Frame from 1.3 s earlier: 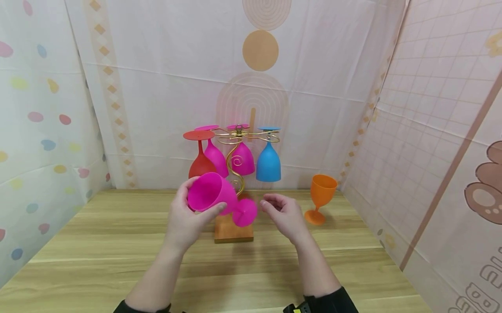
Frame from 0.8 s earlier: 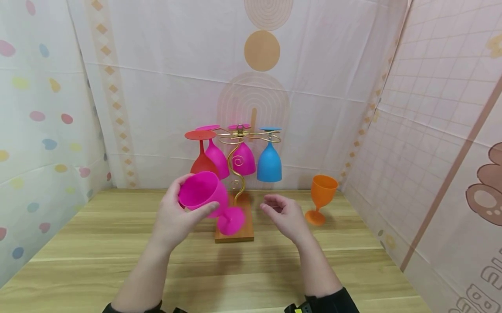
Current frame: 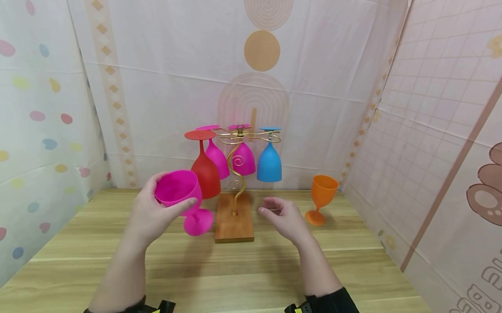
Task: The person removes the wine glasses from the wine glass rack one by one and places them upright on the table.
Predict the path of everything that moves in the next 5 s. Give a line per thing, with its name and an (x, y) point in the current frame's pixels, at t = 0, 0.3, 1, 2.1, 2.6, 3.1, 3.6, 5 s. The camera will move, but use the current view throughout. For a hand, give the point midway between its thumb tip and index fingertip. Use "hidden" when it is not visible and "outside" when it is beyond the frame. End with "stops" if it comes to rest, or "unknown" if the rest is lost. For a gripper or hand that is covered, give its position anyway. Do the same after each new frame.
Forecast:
pink plastic goblet: (186, 200) (176, 199) (169, 198) (151, 192) (144, 197) (144, 194) (140, 196) (140, 197)
left hand: (171, 184) (162, 183) (154, 184) (137, 178) (129, 181) (128, 178) (121, 180) (113, 170)
right hand: (249, 204) (248, 206) (247, 208) (245, 210) stops

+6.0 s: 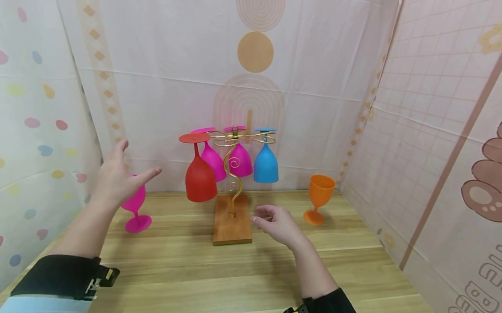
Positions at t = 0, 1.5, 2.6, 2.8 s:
left hand: (134, 154) (172, 139) (187, 144) (188, 145)

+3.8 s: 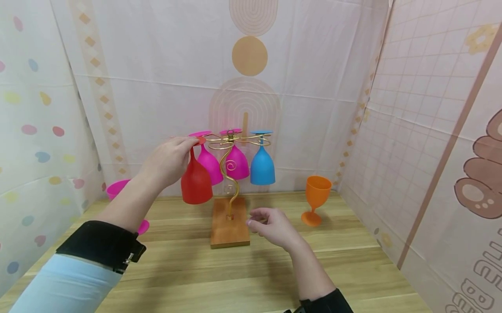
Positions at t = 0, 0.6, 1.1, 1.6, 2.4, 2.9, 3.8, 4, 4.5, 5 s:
red plastic goblet: (195, 175) (194, 174) (194, 171) (194, 168) (200, 166) (206, 166) (208, 171) (207, 172) (205, 178) (210, 189)
left hand: (185, 148) (182, 146) (180, 143) (180, 140) (186, 138) (191, 137) (190, 141) (187, 143) (181, 150) (175, 163)

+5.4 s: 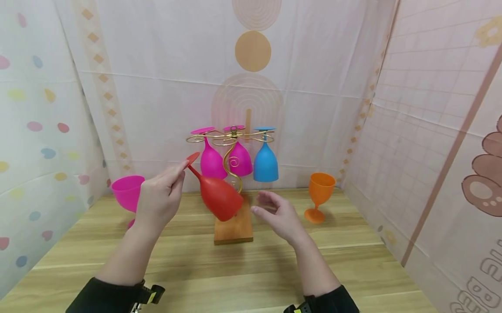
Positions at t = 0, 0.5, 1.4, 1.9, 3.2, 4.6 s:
red plastic goblet: (217, 193) (224, 198) (235, 198) (239, 198) (248, 198) (274, 191)
left hand: (176, 167) (178, 174) (186, 185) (192, 191) (202, 201) (214, 204)
right hand: (243, 200) (251, 191) (256, 186) (255, 185) (253, 186) (279, 179)

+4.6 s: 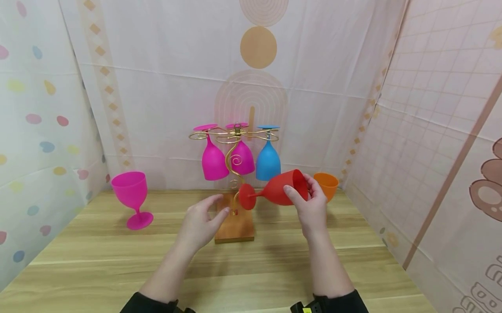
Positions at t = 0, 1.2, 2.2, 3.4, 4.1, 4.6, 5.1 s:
red plastic goblet: (278, 190) (303, 200) (322, 209) (333, 212) stops
left hand: (216, 203) (217, 217) stops
right hand: (283, 179) (300, 184) (314, 189) (323, 192) (325, 189) (325, 184) (323, 182)

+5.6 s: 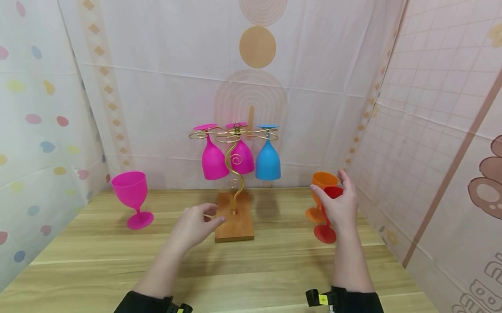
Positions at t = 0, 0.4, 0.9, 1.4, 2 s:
left hand: (211, 212) (205, 209) (197, 206) unknown
right hand: (314, 176) (298, 176) (279, 167) (270, 154) (261, 150)

